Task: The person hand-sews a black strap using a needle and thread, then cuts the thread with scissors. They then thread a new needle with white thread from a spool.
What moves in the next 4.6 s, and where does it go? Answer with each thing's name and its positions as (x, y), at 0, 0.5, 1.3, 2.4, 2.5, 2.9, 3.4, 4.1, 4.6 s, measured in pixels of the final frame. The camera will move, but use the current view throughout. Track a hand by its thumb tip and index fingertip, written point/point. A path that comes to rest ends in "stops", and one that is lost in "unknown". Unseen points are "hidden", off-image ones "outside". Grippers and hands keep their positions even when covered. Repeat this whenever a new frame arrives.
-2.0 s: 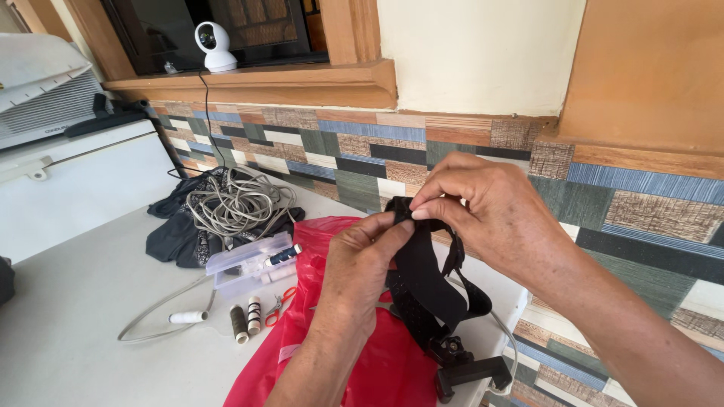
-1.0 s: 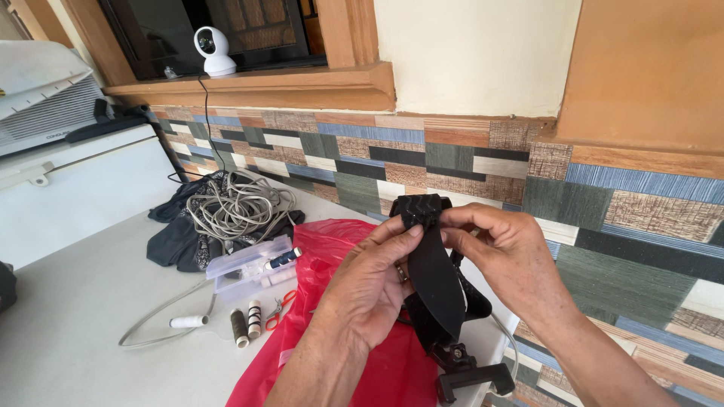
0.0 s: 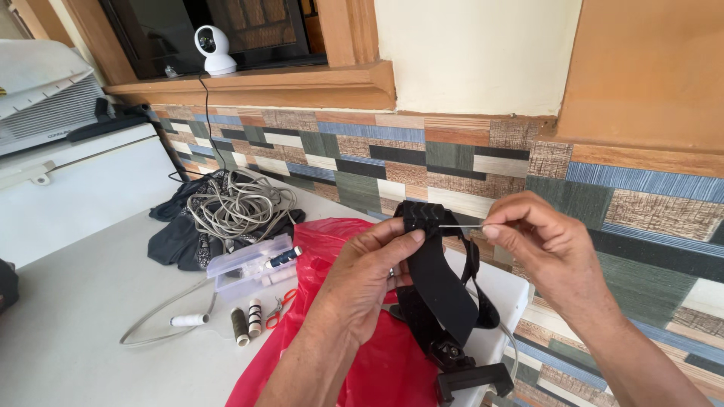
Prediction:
black strap harness with mount: (441, 288) (444, 284) (443, 287) (439, 291) (438, 293) (423, 282) (375, 279) (387, 301) (381, 298)
sewing needle: (459, 226) (481, 225) (512, 217) hidden hidden (372, 257) hidden hidden hidden
black-handled scissors: (394, 311) (394, 311) (394, 311) (394, 311) (394, 311) (394, 311) (394, 311) (429, 301) (442, 297)
left hand: (420, 233)/(429, 231) (418, 226)/(427, 222) (418, 224)/(428, 221) (430, 245)/(438, 232) (424, 240)/(433, 237) (385, 212)/(393, 211) (335, 213)/(336, 221) (358, 240)/(364, 246) (353, 231)/(354, 238)
right hand: (490, 234)/(486, 231) (516, 210)/(514, 213) (507, 223)/(500, 225) (457, 262)/(454, 256) (454, 259)/(448, 257) (443, 235)/(423, 226) (392, 203)/(384, 209) (429, 315)/(411, 297) (460, 318)/(439, 284)

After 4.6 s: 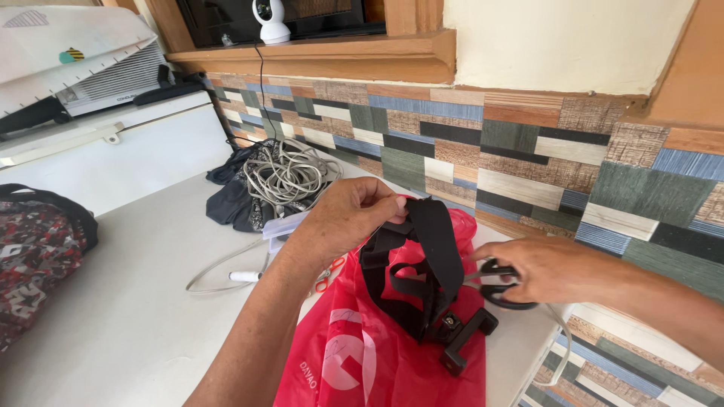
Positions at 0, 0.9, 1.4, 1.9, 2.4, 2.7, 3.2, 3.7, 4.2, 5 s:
black strap harness with mount: (424, 274) (447, 284) (450, 279) (450, 281) (448, 277) (445, 279) (455, 271) (463, 277) (462, 280) (444, 307)
black-handled scissors: (489, 279) (531, 310) (529, 298) (517, 286) (509, 288) (505, 280) (514, 266) (516, 265) (512, 259) (397, 284)
left hand: (401, 203)/(400, 211) (457, 215)/(453, 221) (453, 218)/(452, 220) (454, 222)/(457, 222) (451, 211)/(453, 213) (452, 207)/(449, 209) (453, 207)/(458, 211) (472, 219)/(475, 226) (464, 214)/(473, 214) (358, 186)/(359, 185)
right hand: (501, 304)/(479, 268) (557, 322)/(538, 343) (562, 305)/(533, 333) (548, 297)/(514, 320) (549, 301)/(507, 325) (562, 288)/(487, 320) (541, 277)/(502, 291) (527, 285)/(510, 282) (519, 290)/(508, 272) (430, 318)/(422, 271)

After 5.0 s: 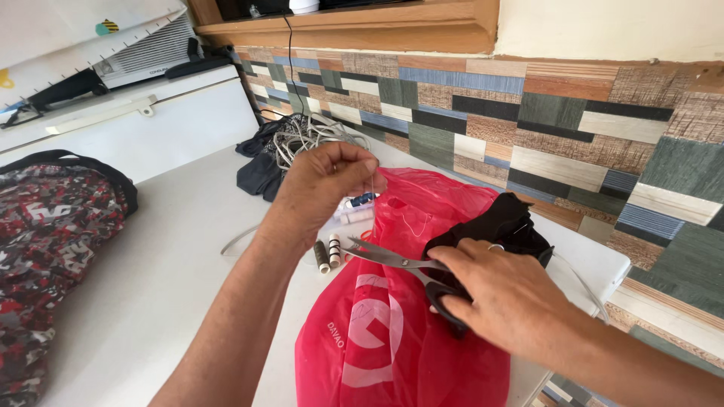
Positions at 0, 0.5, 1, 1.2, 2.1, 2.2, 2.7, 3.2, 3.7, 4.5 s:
sewing needle: (372, 187) (375, 200) (363, 225) (372, 226) (408, 224) (417, 224) (445, 227) (476, 230) (486, 219) hidden
black-handled scissors: (412, 266) (329, 313) (315, 357) stops
white spool with black thread: (335, 250) (335, 250) (335, 250) (335, 250) (335, 250) (335, 250) (335, 250) hidden hidden (493, 192)
left hand: (372, 165)/(373, 164) (367, 160)/(368, 159) (339, 166)/(343, 169) (348, 173)/(350, 173) (339, 250)/(319, 246) (341, 253)/(321, 241) (444, 227)/(441, 220) (379, 191)/(375, 206) (326, 253)/(313, 248) (486, 196)/(490, 196)
right hand: (446, 302)/(438, 254) (367, 338)/(365, 308) (380, 299)/(379, 286) (385, 212)/(376, 198) (411, 233)/(407, 216) (416, 235)/(416, 220) (446, 244)/(438, 209) (474, 242)/(468, 209) (501, 216)/(490, 215) (555, 244)/(548, 243)

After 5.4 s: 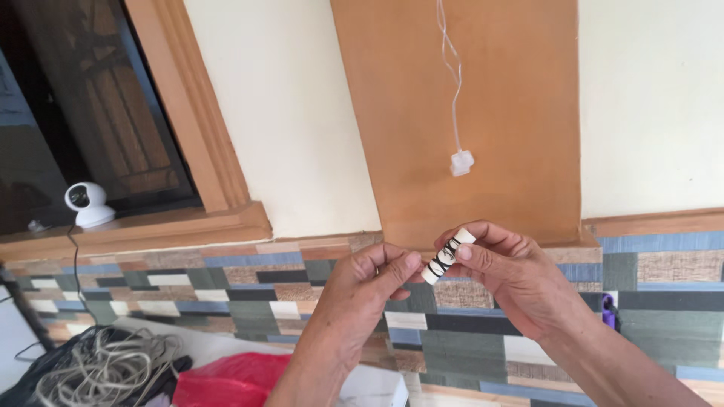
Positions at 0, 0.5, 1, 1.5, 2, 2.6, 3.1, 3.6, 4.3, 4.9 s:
white spool with black thread: (448, 256) (528, 202) (564, 204) (559, 161) (533, 176) (533, 204) (520, 211) (520, 188) (531, 174) (508, 185)
left hand: (412, 260)/(421, 267) (492, 271)/(490, 282) (485, 201)/(493, 220) (539, 219)/(533, 232) (539, 237)/(534, 247) (523, 243)/(521, 245) (488, 224)/(488, 232) (476, 212)/(475, 233) (506, 207)/(525, 230) (493, 216)/(498, 224)
right hand: (467, 248)/(454, 239) (529, 214)/(539, 203) (566, 202)/(542, 171) (553, 182)/(564, 156) (550, 179)/(553, 161) (555, 199)/(550, 179) (516, 207)/(494, 183) (517, 188)/(487, 163) (536, 193)/(510, 175) (508, 209)/(484, 173)

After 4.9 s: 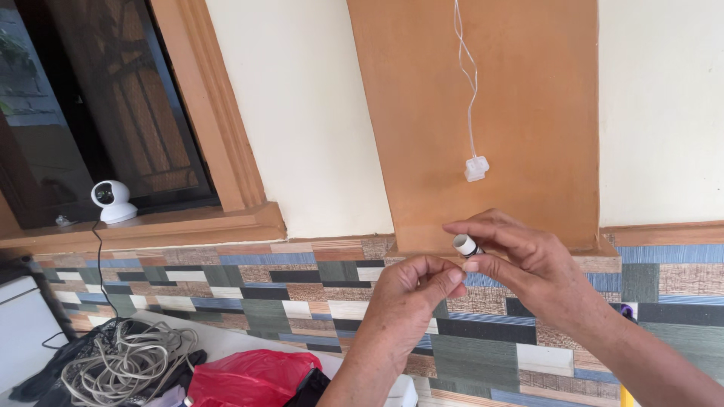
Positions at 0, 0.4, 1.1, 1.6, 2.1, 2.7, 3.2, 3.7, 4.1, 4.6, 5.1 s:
sewing needle: hidden hidden hidden hidden (395, 378) (387, 385) (386, 339) (416, 274) (444, 242) (450, 229) (403, 256)
white spool with black thread: (467, 246) (470, 251) (472, 246) (467, 252) (453, 300) (436, 314) (463, 276) (518, 266) (530, 265) (530, 277) (550, 263)
left hand: (458, 271)/(464, 277) (443, 262)/(446, 270) (425, 257)/(428, 266) (423, 263)/(424, 271) (381, 374)/(384, 362) (370, 389)/(372, 392) (388, 342)/(386, 336) (409, 272)/(422, 272) (451, 267)/(453, 246) (462, 251)/(469, 257) (406, 249)/(398, 222)
right hand: (471, 265)/(450, 232) (456, 272)/(432, 237) (446, 264)/(443, 263) (442, 267)/(445, 270) (431, 316)/(433, 321) (419, 331)/(419, 337) (436, 290)/(436, 291) (476, 272)/(475, 266) (490, 264)/(489, 251) (491, 265)/(486, 249) (501, 260)/(502, 255)

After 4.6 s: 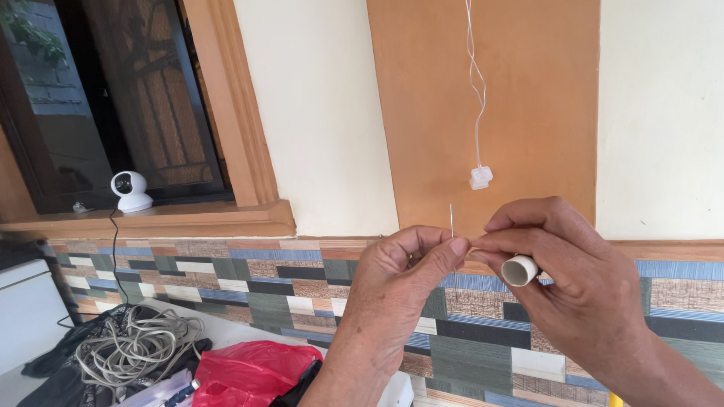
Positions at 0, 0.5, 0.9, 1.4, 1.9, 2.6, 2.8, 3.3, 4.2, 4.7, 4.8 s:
sewing needle: (451, 224) (408, 246) (419, 278) (451, 254) (469, 248) (473, 241) hidden hidden hidden hidden hidden
white spool with black thread: (520, 270) (539, 260) (539, 264) (530, 274) (542, 288) stops
left hand: (461, 244)/(467, 251) (411, 240)/(405, 216) (417, 248)/(432, 234) (473, 264)/(477, 261) (483, 257)/(487, 258) stops
right hand: (486, 258)/(482, 243) (496, 256)/(497, 251) (490, 258)/(492, 250) (488, 261)/(486, 256) (487, 258)/(490, 253) (489, 252)/(495, 246) stops

